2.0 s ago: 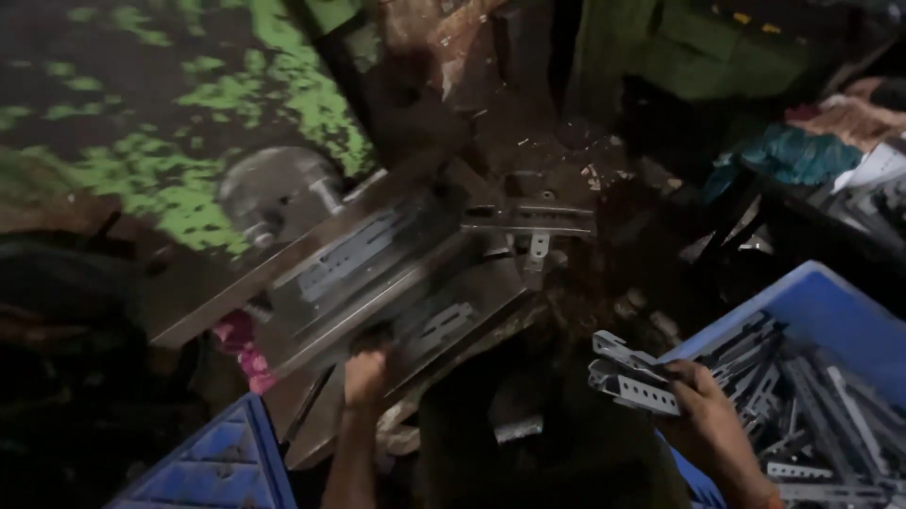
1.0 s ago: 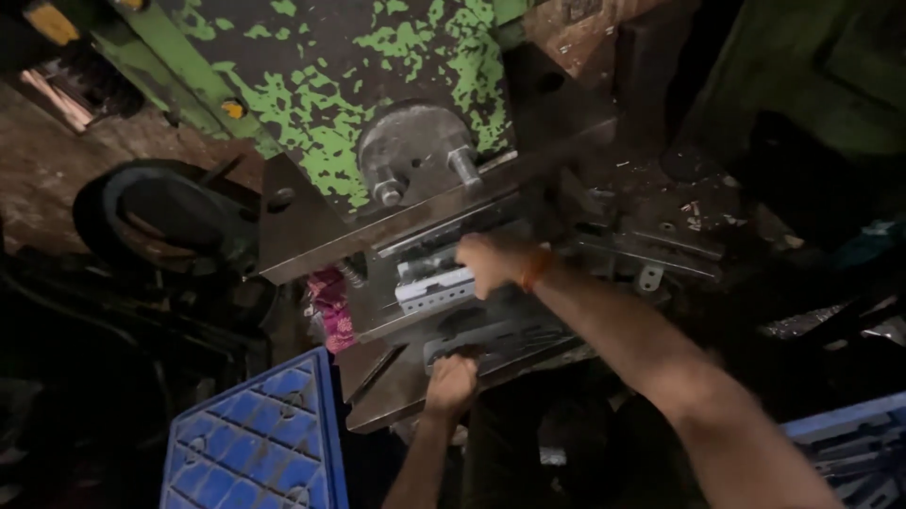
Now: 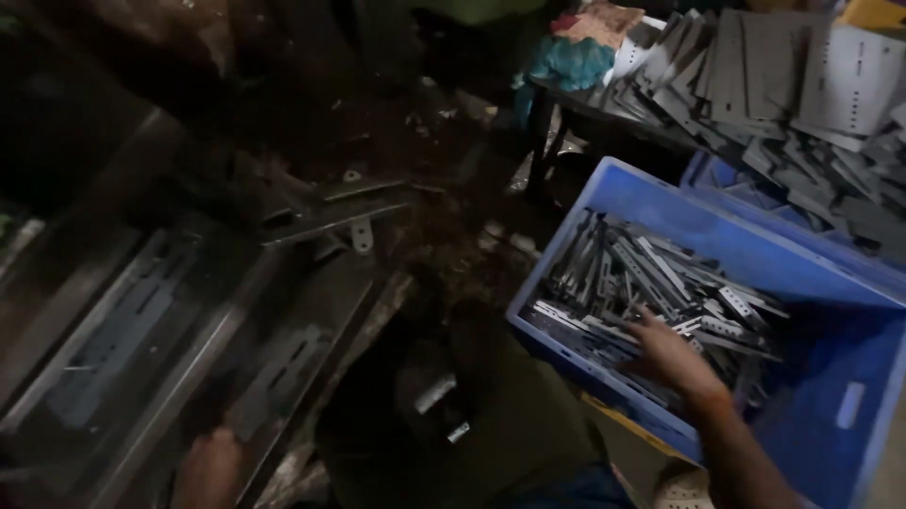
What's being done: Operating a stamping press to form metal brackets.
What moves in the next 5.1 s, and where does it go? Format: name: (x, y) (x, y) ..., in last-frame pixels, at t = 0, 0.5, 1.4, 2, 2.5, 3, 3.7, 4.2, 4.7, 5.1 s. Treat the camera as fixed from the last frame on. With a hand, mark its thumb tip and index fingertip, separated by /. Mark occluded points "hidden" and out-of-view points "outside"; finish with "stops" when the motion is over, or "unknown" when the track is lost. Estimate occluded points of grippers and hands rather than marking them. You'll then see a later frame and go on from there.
bunch of formed metal brackets: hidden hidden (420, 274) (422, 260) (424, 250) (181, 401) (487, 276) (459, 272) (419, 266) (212, 369)
slotted metal strip: hidden hidden hidden hidden hidden hidden (122, 321) (95, 339) stops
left hand: (257, 433)/(239, 442) (205, 447)/(203, 443) (137, 377)/(117, 344) (274, 395)/(255, 398) (237, 393)/(243, 396) (247, 421)/(253, 430) (139, 349)/(130, 319) (269, 394)/(236, 373) (237, 400)/(241, 398) (251, 409)/(252, 408)
right hand: (632, 365)/(626, 331) (367, 369)/(348, 335) (420, 304)/(415, 288) (518, 308)/(511, 302) (421, 293)/(404, 275) (187, 360)/(147, 353) (479, 291)/(475, 294) unknown

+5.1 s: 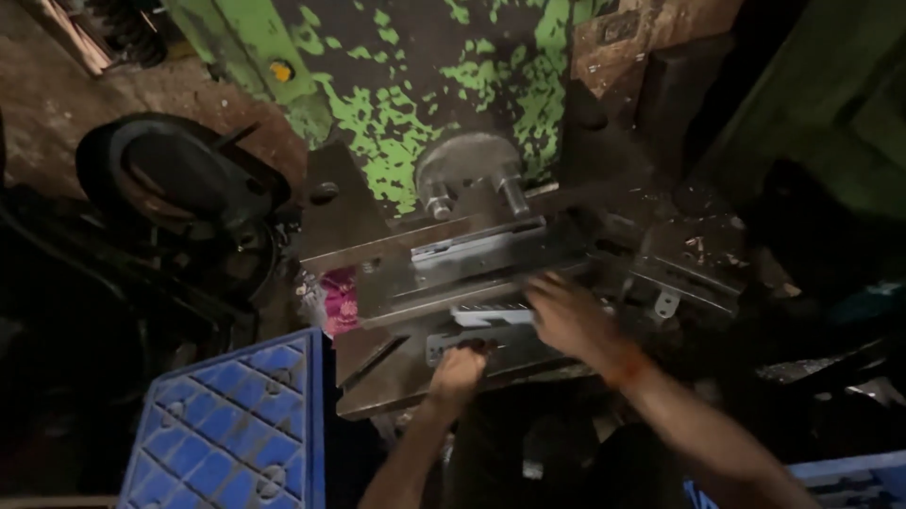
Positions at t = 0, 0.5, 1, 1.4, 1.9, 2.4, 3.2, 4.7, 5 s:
bunch of formed metal brackets: (507, 315) (588, 353) (713, 504) (746, 443) (559, 345) (476, 301) outside hidden hidden
bunch of formed metal brackets: hidden hidden hidden hidden hidden hidden hidden (609, 341) outside
left hand: (485, 359)/(485, 359) (455, 333)/(462, 303) (525, 311)/(518, 292) (480, 348)/(481, 333) (474, 366)/(472, 366) (480, 376)/(482, 375) (483, 357)/(481, 342) (457, 302)/(461, 273) (482, 268)/(483, 260)
right hand: (537, 314)/(526, 288) (595, 376)/(602, 347) (743, 503)/(721, 488) (690, 451)/(704, 445) (607, 344)/(604, 317) (505, 309)/(502, 296) outside (609, 351)/(626, 340) (815, 503)/(776, 495)

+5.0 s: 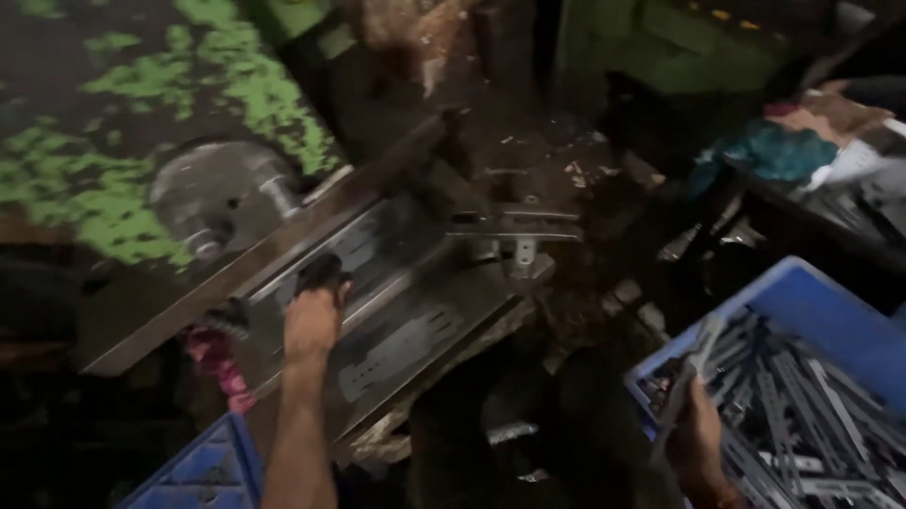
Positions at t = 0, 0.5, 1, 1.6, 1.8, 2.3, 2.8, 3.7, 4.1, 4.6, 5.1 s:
bunch of formed metal brackets: (685, 389) (664, 351) (435, 364) (325, 327) (469, 329) (629, 380) (607, 344) (325, 313) (626, 352) (610, 400) (514, 364)
slotted metal strip: hidden hidden hidden hidden (346, 309) (323, 270) (323, 270) hidden hidden hidden hidden
right hand: (697, 376)/(669, 383) (629, 363)/(623, 376) (484, 354)/(472, 331) (356, 311)/(341, 294) (477, 348)/(463, 328) (622, 385)/(617, 387) (588, 360)/(580, 352) (360, 308)/(346, 296) (606, 372)/(606, 345) (603, 408)/(597, 392) (531, 374)/(526, 340)

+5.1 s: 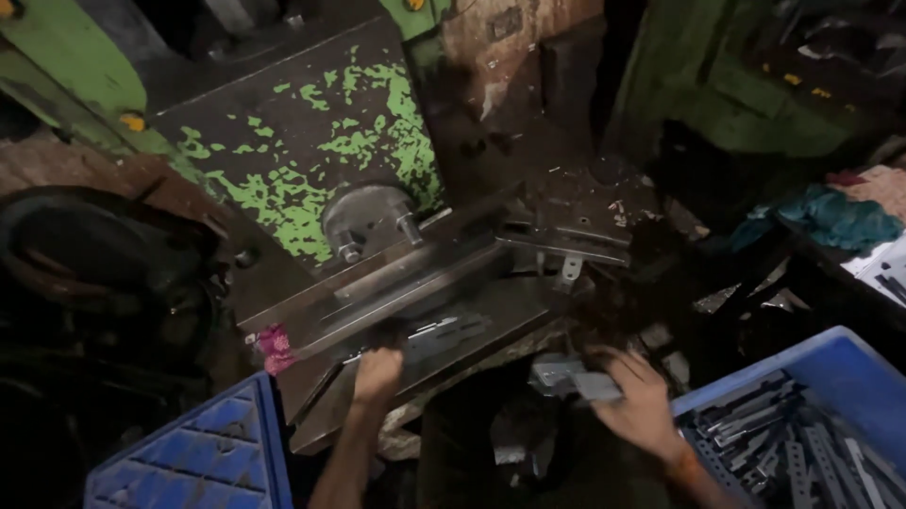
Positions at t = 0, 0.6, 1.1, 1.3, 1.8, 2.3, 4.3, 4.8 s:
bunch of formed metal brackets: (578, 379) (390, 298) (625, 390) (774, 449) hidden hidden hidden hidden
bunch of formed metal brackets: hidden hidden hidden hidden hidden hidden (618, 434) (644, 446)
left hand: (398, 364)/(399, 355) (424, 380)/(421, 389) (401, 293)/(403, 273) (423, 291)/(413, 276) (423, 372)/(414, 363) (397, 373)/(393, 378) (455, 334)/(432, 298) unknown
right hand: (592, 391)/(592, 360) (421, 300)/(418, 292) (645, 424)/(651, 392) (745, 457)/(757, 443) (714, 448)/(747, 432) (549, 380)/(553, 354) (633, 426)/(617, 423) (649, 425)/(642, 424)

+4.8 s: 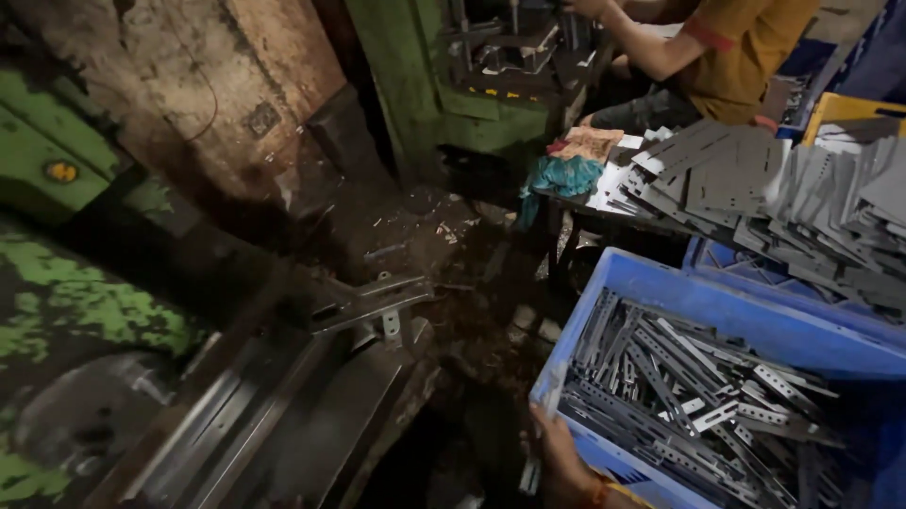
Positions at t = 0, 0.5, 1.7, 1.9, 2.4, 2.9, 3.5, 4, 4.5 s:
bunch of formed metal brackets: (541, 431) (382, 454) (634, 420) (601, 407) hidden hidden hidden hidden hidden
right hand: (534, 409)/(530, 412) (397, 445)/(380, 426) (668, 433)/(692, 423) (616, 431)/(630, 411) (527, 481)/(512, 459) (465, 500)/(450, 491) (468, 455)/(470, 446) (465, 465)/(471, 451) (461, 465)/(469, 443)

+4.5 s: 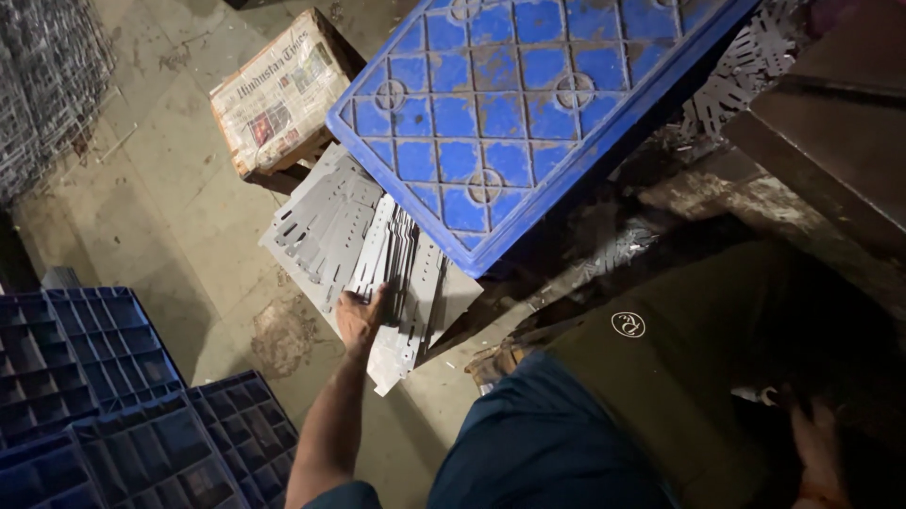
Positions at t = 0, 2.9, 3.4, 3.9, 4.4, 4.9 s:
stack of flat slotted metal blanks: (379, 262) (369, 237) (374, 253) (374, 256) (360, 288) (444, 279)
left hand: (387, 290)/(360, 299) (394, 265)/(382, 270) (394, 274)/(380, 281) (395, 275)/(387, 283) (354, 292)/(364, 293) (457, 307)/(451, 276)

